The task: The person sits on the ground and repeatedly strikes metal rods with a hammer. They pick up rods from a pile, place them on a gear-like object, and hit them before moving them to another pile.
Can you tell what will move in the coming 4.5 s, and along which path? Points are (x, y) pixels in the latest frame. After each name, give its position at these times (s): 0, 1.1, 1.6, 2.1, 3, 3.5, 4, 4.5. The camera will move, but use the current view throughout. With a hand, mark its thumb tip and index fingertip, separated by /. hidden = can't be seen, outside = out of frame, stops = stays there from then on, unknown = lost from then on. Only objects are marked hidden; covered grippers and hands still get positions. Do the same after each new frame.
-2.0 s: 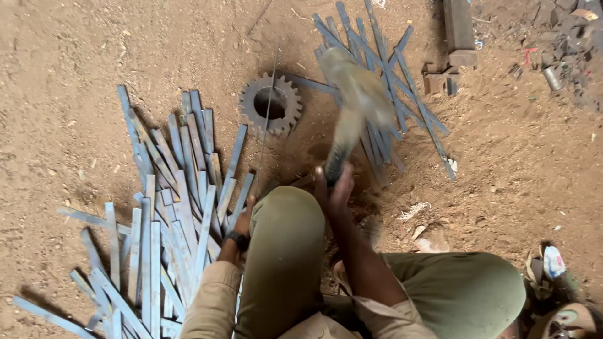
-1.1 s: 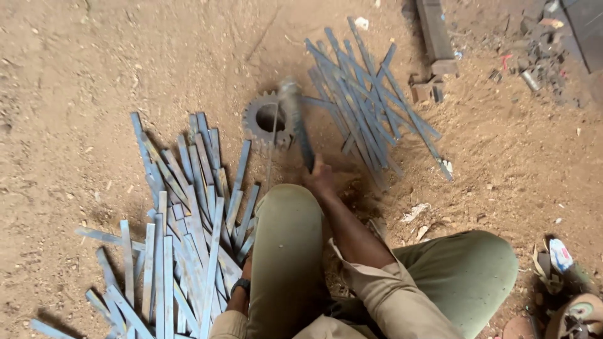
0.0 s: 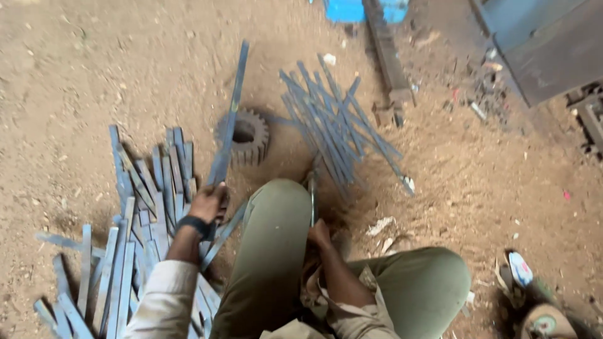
hammer: (313, 196) (320, 204) (298, 153) (262, 137) (317, 200) (315, 154) (277, 106) (266, 142)
flat blue metal strip: (233, 113) (252, 122) (239, 139) (234, 145) (242, 127) (244, 129) (244, 143) (245, 154)
left hand: (225, 183)/(223, 198) (252, 142)/(259, 149) (226, 199)/(232, 213) (226, 208)/(229, 221) (244, 155)/(253, 157) (232, 200)/(229, 199) (229, 219)/(227, 219) (230, 256)/(217, 254)
right hand: (298, 220)/(310, 221) (306, 227)/(317, 233) (293, 187)/(294, 186) (269, 183)/(276, 177) (306, 227)/(307, 233) (290, 183)/(295, 179) (277, 164)/(289, 155) (273, 183)/(282, 178)

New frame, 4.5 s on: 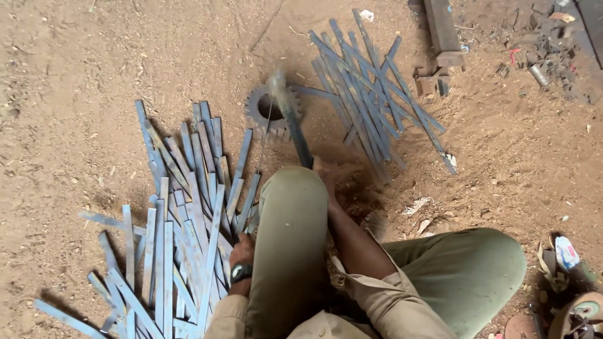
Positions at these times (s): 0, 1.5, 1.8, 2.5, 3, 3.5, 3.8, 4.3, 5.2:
hammer: (291, 121) (333, 178) (326, 132) (325, 129) (289, 89) (295, 123) (315, 143) (312, 131) (340, 174)
flat blue metal strip: (267, 132) (260, 110) (273, 114) (264, 89) (264, 103) (264, 90) (268, 87) (270, 91) (278, 110)
left hand: (255, 238)/(243, 236) (260, 175)/(256, 175) (264, 187)/(256, 182) (256, 157)/(247, 159) (257, 151)/(250, 156) (263, 148)/(257, 154) (256, 140)/(266, 161) (255, 141)/(266, 162) (273, 144)/(280, 147)
right hand: (300, 166)/(309, 160) (325, 202)/(328, 206) (323, 187)/(326, 183) (325, 185)/(333, 170) (298, 151)/(309, 134) (302, 172)/(310, 163) (320, 189)/(329, 186) (293, 160)/(300, 156) (329, 206)/(332, 213)

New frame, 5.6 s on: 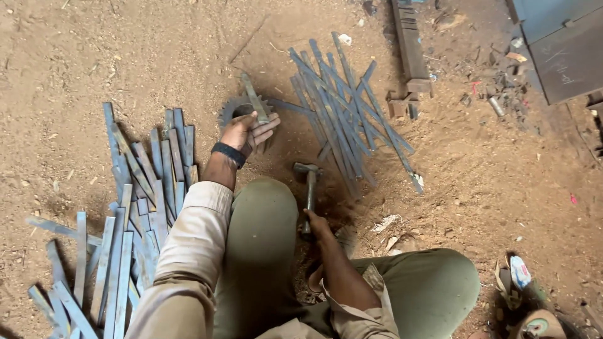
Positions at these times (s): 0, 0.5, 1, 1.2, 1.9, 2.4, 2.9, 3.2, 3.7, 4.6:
hammer: (310, 193) (310, 191) (316, 183) (308, 143) (295, 153) (319, 198) hidden hidden hidden (317, 185)
flat blue metal strip: (254, 99) (249, 100) (246, 100) (244, 78) (243, 100) (234, 101) (304, 108) stops
flat blue-grey metal strip: (180, 234) (180, 234) (180, 234) (180, 234) (180, 234) (180, 234) (180, 234) (180, 234) (165, 275) (255, 130)
left hand: (254, 112)/(262, 119) (235, 100)/(266, 107) (230, 146)/(232, 157) (237, 137)/(244, 152) (239, 166)/(241, 172) (248, 182)/(227, 174) (199, 249)/(170, 251) (178, 327)/(147, 332) outside (252, 155)/(263, 160)
right hand: (305, 207)/(302, 219) (304, 210)/(300, 219) (312, 213)/(318, 215) (304, 189)/(312, 183) (301, 200)/(311, 196) (305, 216)/(309, 225) (299, 223)/(298, 223) (294, 220)/(293, 219) (294, 214)/(292, 211) (304, 228)/(302, 221)

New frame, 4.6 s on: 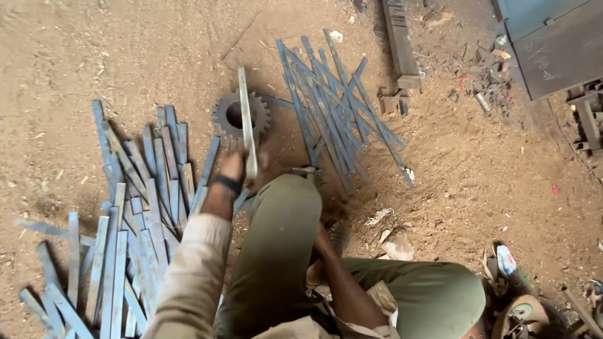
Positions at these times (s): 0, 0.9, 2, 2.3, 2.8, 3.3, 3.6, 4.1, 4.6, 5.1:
hammer: (311, 175) (308, 196) (283, 118) (295, 120) (296, 150) (248, 136) (284, 156) (309, 183) (311, 185) (307, 161)
flat blue-grey metal strip: (247, 121) (246, 98) (238, 132) (238, 151) (217, 157) (219, 172) (222, 158) outside (223, 125) (240, 122)
left hand: (244, 146)/(256, 150) (244, 97)/(261, 102) (220, 200)/(215, 191) (224, 251)/(208, 238) (203, 237)/(208, 250) (211, 234)/(212, 245) (217, 227)/(213, 233) (175, 88)/(205, 92) (227, 169)/(230, 173) (243, 144)/(258, 146)
right hand: (299, 218)/(298, 212) (301, 213)/(298, 220) (282, 171)/(289, 166) (286, 171)/(294, 163) (292, 199)/(299, 186) (274, 176)/(276, 166) (294, 203)/(299, 193) (300, 212)/(313, 208) (300, 215)/(311, 210) (302, 211)/(307, 212)

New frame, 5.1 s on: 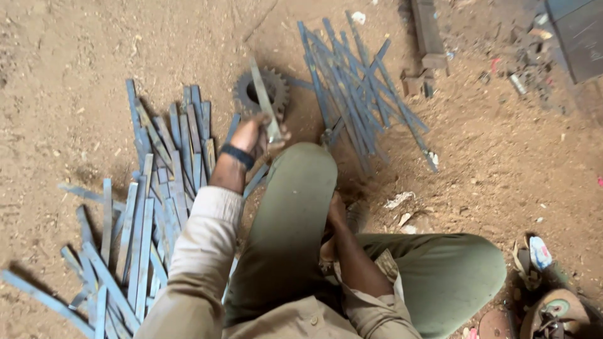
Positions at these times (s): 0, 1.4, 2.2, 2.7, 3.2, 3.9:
hammer: (328, 141) (303, 103) (341, 164) (341, 167) (337, 87) (331, 51)
flat blue-grey metal strip: (265, 99) (265, 105) (276, 78) (261, 87) (255, 121) (257, 126)
left hand: (266, 115)/(280, 118) (270, 158)/(268, 162) (275, 88)/(296, 95) (254, 145)/(255, 147) (237, 194)/(226, 190) (248, 221)/(232, 218)
right hand: (321, 189)/(327, 192) (308, 146)/(309, 151) (324, 193)/(343, 198) (327, 195)/(332, 199) (341, 146)/(327, 144) (311, 121)/(325, 110)

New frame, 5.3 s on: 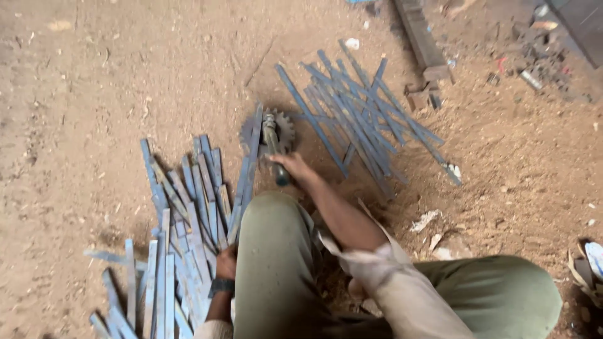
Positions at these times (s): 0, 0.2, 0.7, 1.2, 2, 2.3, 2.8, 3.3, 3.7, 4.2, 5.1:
hammer: (274, 149) (294, 136) (332, 194) (341, 193) hidden hidden hidden hidden (336, 192) (335, 179) (295, 93)
flat blue-grey metal strip: (249, 169) (250, 159) (256, 143) (255, 122) (345, 139) stops
flat blue-grey metal strip: hidden hidden hidden hidden hidden (230, 264) (230, 264) (171, 260) (218, 230) (255, 166) (260, 168)
left hand: (243, 245)/(241, 243) (246, 235)/(242, 231) (256, 167)/(270, 170) (262, 130)/(280, 142) (281, 192)/(267, 183) (227, 321)/(198, 331) (243, 289)/(238, 301) (204, 300)/(194, 308) (228, 313)/(231, 317) (246, 228)/(252, 246) (252, 230)/(254, 246)
right hand: (272, 157)/(270, 160) (304, 178)/(302, 174) (332, 224)/(344, 215) (337, 209)/(334, 219) (320, 217)/(327, 227) (318, 219)/(325, 230) (321, 218)/(327, 228) (323, 216)/(328, 226) (325, 213)/(329, 223) (326, 207)/(335, 215) (301, 162)/(311, 153)

